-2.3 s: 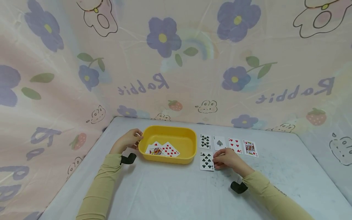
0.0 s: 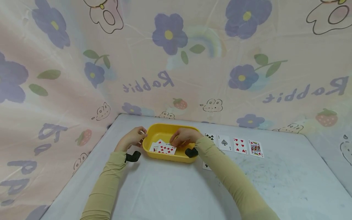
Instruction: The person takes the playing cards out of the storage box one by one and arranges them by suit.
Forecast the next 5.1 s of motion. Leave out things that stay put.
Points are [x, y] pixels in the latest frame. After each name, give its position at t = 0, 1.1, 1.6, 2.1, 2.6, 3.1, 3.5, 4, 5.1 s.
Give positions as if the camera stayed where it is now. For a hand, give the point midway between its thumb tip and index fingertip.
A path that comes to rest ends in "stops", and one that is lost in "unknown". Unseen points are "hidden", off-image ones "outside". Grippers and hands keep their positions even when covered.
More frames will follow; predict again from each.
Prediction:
ten of diamonds card: [167, 149] [174, 141] [193, 141] [224, 155] [251, 166] [260, 168] stops
right hand: [173, 145] [183, 142] [203, 144] [234, 160] [261, 173] [271, 176] [273, 176] [274, 175] [264, 157]

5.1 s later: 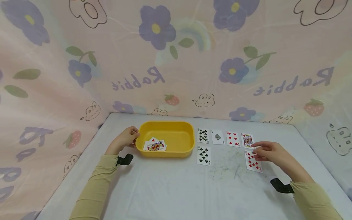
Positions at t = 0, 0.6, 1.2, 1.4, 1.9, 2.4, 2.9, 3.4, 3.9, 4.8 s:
jack of spades card: [156, 146] [156, 146] [156, 146] [156, 146] [156, 146] [156, 146] [157, 148] [157, 148] [158, 147] [164, 130]
right hand: [255, 149] [192, 126] [166, 130] [163, 135] [159, 138] [159, 142] [159, 144] [159, 146] [162, 146] [173, 131]

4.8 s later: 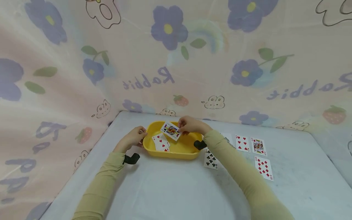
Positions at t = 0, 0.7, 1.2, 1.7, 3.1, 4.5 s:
jack of spades card: [172, 131] [218, 129] [238, 149] [231, 163] stops
right hand: [180, 132] [227, 137] [247, 156] [240, 168] [240, 168] [168, 130]

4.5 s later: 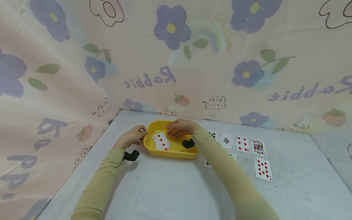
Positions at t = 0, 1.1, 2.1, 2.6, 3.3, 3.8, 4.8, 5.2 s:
three of hearts card: [161, 141] [162, 144] [173, 135] [189, 128] [230, 140] [246, 154] [248, 165] [248, 165]
right hand: [169, 130] [166, 140] [180, 130] [195, 123] [235, 133] [252, 148] [253, 160] [254, 160]

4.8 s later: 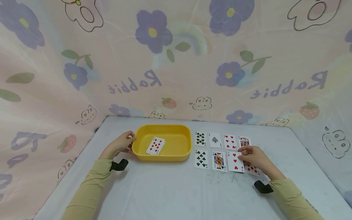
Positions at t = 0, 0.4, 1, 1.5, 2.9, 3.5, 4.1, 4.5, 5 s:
nine of diamonds card: [156, 145] [156, 145] [156, 145] [156, 145] [156, 145] [153, 147] [160, 147] [162, 137] [176, 124]
right hand: [241, 156] [241, 157] [243, 151] [201, 131] [158, 142] [157, 144] [166, 143] [170, 134] [185, 125]

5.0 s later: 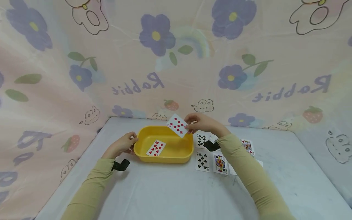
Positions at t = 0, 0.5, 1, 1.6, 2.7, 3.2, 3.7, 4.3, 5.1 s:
nine of diamonds card: [178, 125] [208, 125] [243, 148] [265, 183] [264, 196] [263, 197] [261, 198] stops
right hand: [186, 127] [217, 132] [253, 155] [276, 189] [276, 201] [277, 201] [243, 167] [189, 136] [161, 142]

